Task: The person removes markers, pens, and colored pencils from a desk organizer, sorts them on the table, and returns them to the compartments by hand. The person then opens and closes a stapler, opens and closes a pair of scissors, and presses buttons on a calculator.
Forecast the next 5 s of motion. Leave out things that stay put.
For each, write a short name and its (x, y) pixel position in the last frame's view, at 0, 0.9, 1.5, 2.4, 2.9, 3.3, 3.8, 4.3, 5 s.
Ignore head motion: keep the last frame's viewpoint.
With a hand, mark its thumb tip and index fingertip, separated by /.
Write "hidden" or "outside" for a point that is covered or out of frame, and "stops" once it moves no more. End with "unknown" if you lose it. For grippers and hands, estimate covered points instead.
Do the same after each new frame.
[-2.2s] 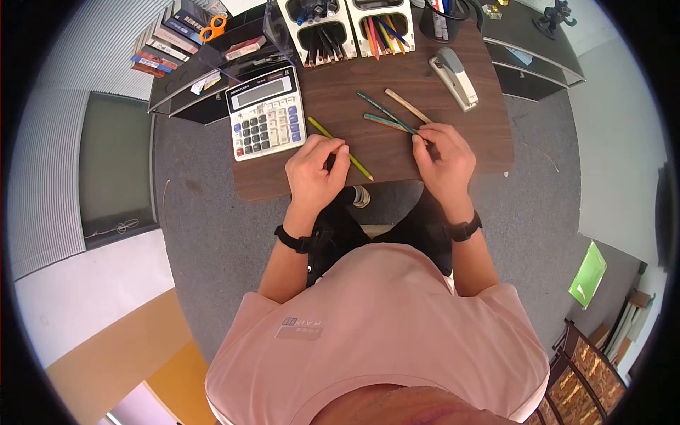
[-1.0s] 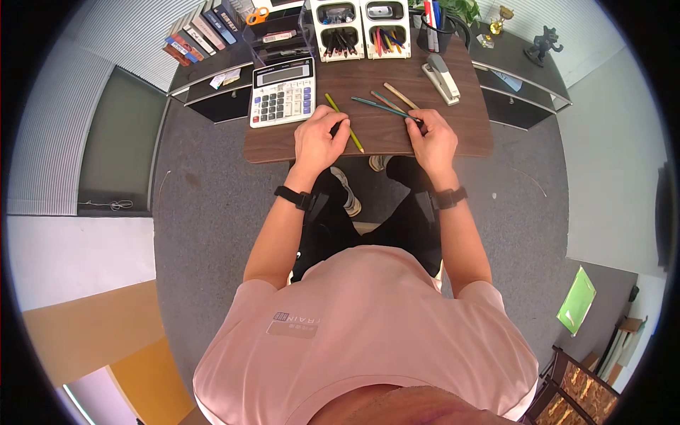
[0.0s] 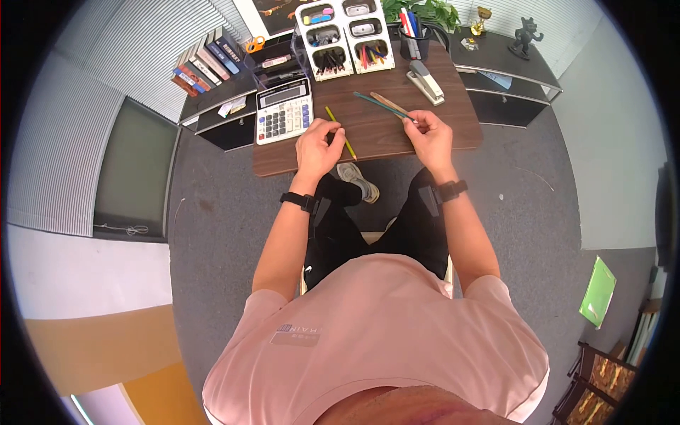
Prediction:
dark green pencil: (385, 106) (370, 119) (372, 108) (381, 56) (371, 55) hidden hidden hidden hidden
teal and orange striped pencil: (392, 105) (360, 126) (369, 111) (377, 55) (367, 55) hidden hidden hidden hidden
tan wooden pencil: (391, 103) (391, 103) (391, 103) (391, 103) (391, 103) (391, 103) (388, 105) (354, 113) (350, 121)
left hand: (342, 131)/(339, 128) (342, 106)/(343, 113) (363, 117)/(355, 121) (337, 133)/(336, 128) (339, 134)/(337, 130) (339, 135)/(337, 130) (338, 132)/(337, 125) stops
right hand: (405, 120)/(408, 115) (378, 118)/(378, 114) (374, 100)/(371, 100) (376, 56)/(372, 46) (363, 55)/(361, 47) (385, 72)/(387, 63) (388, 112)/(388, 103) (349, 122)/(354, 111) (363, 127)/(358, 121)

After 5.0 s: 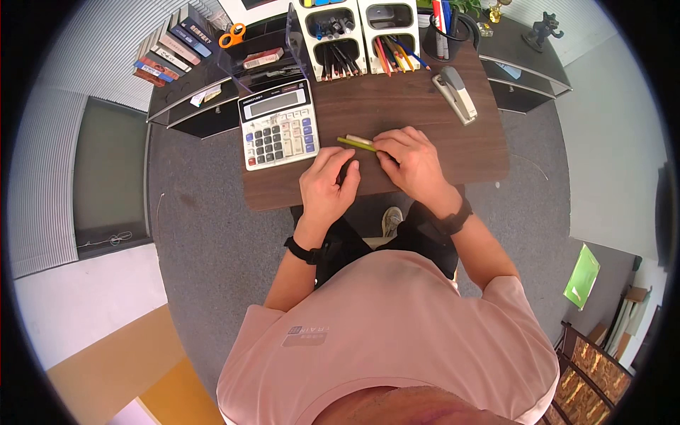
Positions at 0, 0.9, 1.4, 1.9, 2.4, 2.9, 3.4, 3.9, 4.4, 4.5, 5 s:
tan wooden pencil: (367, 142) (373, 149) (373, 152) (373, 155) (373, 156) (373, 160) (374, 161) (374, 163) (374, 162) (374, 161) (381, 156)
olive green pencil: (368, 148) (373, 153) (372, 157) (371, 159) (371, 161) (372, 163) (374, 163) (374, 164) (373, 163) (373, 163) (390, 153)
right hand: (383, 154)/(378, 146) (386, 159)/(386, 148) (385, 159)/(384, 150) (386, 160)/(385, 151) (384, 162)/(382, 151) (384, 164)/(384, 157) (383, 165)/(384, 156) (387, 166)/(385, 157) (388, 165)/(387, 159) (390, 165)/(388, 157) (382, 168)/(378, 150)

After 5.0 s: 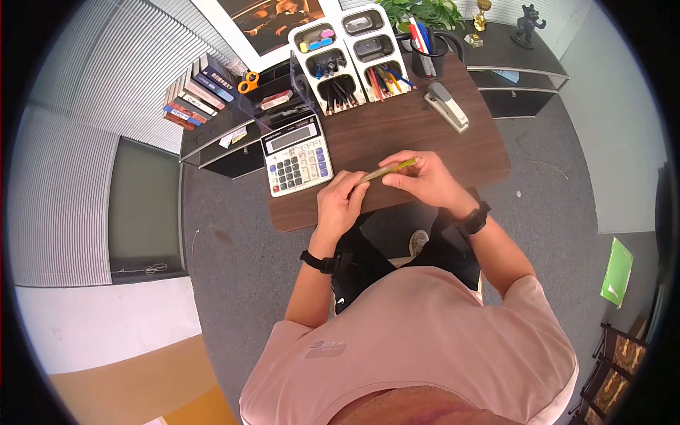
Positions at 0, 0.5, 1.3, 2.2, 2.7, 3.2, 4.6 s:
tan wooden pencil: (382, 171) (378, 169) (393, 100) (378, 83) hidden hidden hidden
olive green pencil: (392, 169) (386, 168) (401, 103) (380, 83) hidden hidden hidden
right hand: (384, 181)/(380, 167) (376, 175)/(372, 168) (395, 109)/(393, 93) (370, 83)/(370, 74) (418, 92)/(416, 81) (398, 104)/(399, 76) (416, 161)/(415, 157)

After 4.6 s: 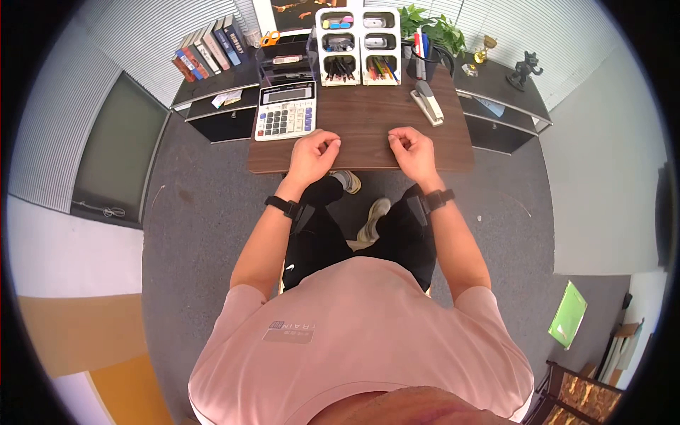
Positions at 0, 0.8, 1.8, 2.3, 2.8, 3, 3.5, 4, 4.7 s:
gray and white stapler: (427, 103) (427, 103) (427, 103) (427, 103) (427, 103) (427, 103) (425, 101) (417, 117) (406, 122)
left hand: (338, 143)/(337, 142) (25, 186)/(60, 108) (36, 249)/(28, 240) (45, 263)/(42, 254) (118, 118)/(126, 93) (233, 33)/(240, 14) (294, 59)/(274, 54) (301, 56)/(274, 61) (302, 59)/(279, 65)
right hand: (391, 137)/(390, 135) (556, 141)/(559, 57) (137, 81)/(126, 21) (169, 109)/(148, 62) (492, 99)/(437, 2) (471, 62)/(468, 36) (428, 116)/(443, 99) (426, 128)/(423, 113) (416, 133)/(414, 118)

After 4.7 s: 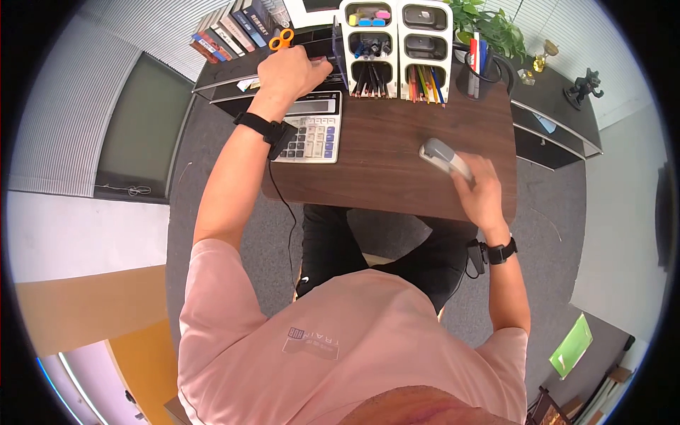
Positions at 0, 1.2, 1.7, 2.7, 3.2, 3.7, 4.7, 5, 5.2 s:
gray and white stapler: (447, 161) (439, 162) (432, 163) (422, 169) (428, 172) stops
small red staple box: (318, 63) (384, 160) (378, 159) hidden hidden hidden hidden hidden hidden
left hand: (325, 63)/(297, 69) (379, 175)/(386, 151) (373, 172)/(376, 151) (399, 178)/(403, 142) (399, 177)/(403, 149) (398, 178)/(402, 151) (398, 178)/(403, 159) stops
right hand: (456, 175)/(457, 157) (447, 173)/(447, 155) (442, 176)/(441, 158) (414, 176)/(424, 159) (443, 169)/(449, 156) (436, 173)/(445, 160) (434, 173)/(449, 149) (424, 173)/(441, 158) (425, 172)/(438, 159)

